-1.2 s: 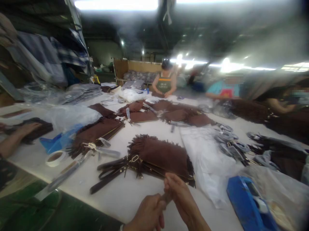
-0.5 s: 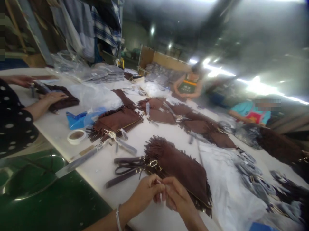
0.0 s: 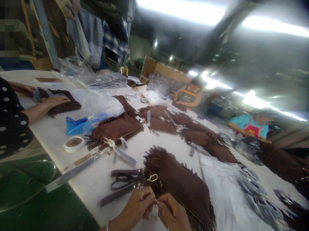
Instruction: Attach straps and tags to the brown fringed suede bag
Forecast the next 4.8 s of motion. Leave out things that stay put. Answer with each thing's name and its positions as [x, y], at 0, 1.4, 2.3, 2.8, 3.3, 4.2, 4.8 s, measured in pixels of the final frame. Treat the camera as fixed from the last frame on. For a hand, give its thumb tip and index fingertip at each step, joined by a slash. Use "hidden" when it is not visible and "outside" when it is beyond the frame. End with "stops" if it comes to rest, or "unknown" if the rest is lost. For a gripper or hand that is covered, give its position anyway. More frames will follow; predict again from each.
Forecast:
brown paper hang tag with string: [156, 205] [159, 177] [160, 176] [162, 174] [160, 176] [160, 177] [161, 178]
brown fringed suede bag: [180, 183] [183, 181] [182, 178] [182, 175] stops
left hand: [155, 192]/[153, 204] [154, 175]/[156, 177] [159, 178]/[160, 171] [162, 174]/[161, 171] [157, 175]/[161, 172] [156, 176]/[160, 176] [156, 168]/[156, 171]
right hand: [160, 201]/[159, 208] [169, 175]/[165, 178] [166, 175]/[162, 177] [166, 175]/[162, 178] [165, 175]/[159, 170] [166, 177]/[163, 181] [167, 178]/[163, 180]

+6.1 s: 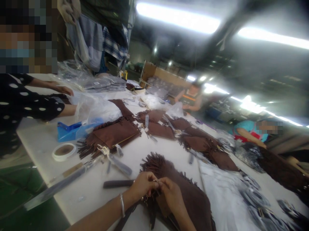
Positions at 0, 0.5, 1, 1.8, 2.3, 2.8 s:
brown paper hang tag with string: [163, 204] [150, 203] [150, 201] [148, 193] [149, 195] [137, 172]
brown fringed suede bag: [181, 189] [182, 193] [182, 193] [182, 193] [182, 193] [180, 196]
left hand: [158, 185]/[157, 184] [154, 181]/[153, 185] [145, 177]/[151, 176] [150, 189]/[154, 185] [154, 187]/[151, 193] [128, 160]/[128, 158]
right hand: [160, 182]/[158, 186] [165, 191]/[162, 185] [157, 211]/[148, 193] [153, 191]/[147, 183] [155, 194]/[150, 190] [171, 212]/[167, 193]

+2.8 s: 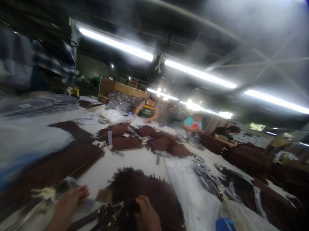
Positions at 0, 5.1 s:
brown fringed suede bag: [144, 194] [149, 197]
left hand: [88, 187]/[89, 185] outside
right hand: [143, 216]/[137, 199] outside

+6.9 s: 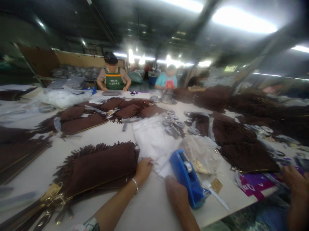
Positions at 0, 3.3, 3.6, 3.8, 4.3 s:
right hand: [170, 181]/[168, 184] [129, 204]/[131, 214] [167, 188]/[166, 187] [165, 186]/[165, 179] [167, 185]/[167, 178]

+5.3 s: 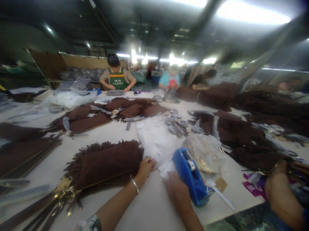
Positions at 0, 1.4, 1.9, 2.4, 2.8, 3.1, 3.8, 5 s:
small clear plastic sleeve: [163, 165] [167, 175] [126, 212] outside outside outside outside outside
left hand: [155, 160]/[153, 165] [158, 174]/[165, 168] [117, 226]/[129, 213] outside outside outside outside outside
right hand: [168, 179]/[167, 176] [174, 186]/[174, 192] [132, 204]/[136, 214] outside outside outside outside outside

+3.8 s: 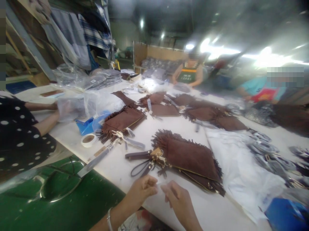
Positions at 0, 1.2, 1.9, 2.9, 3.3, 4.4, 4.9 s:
small clear plastic sleeve: [159, 189] [156, 191] [150, 184] [156, 185] [158, 186] [163, 191] [165, 188]
left hand: [159, 191]/[157, 184] [153, 184]/[156, 188] [149, 179]/[150, 185] [154, 178]/[151, 186] [155, 177]/[153, 185] [165, 183]/[162, 185] [169, 185]/[166, 186]
right hand: [163, 185]/[167, 198] [159, 193]/[162, 201] [165, 165]/[167, 174] [167, 167]/[168, 176] [168, 168]/[169, 177] [171, 180]/[171, 188] [172, 178]/[172, 185]

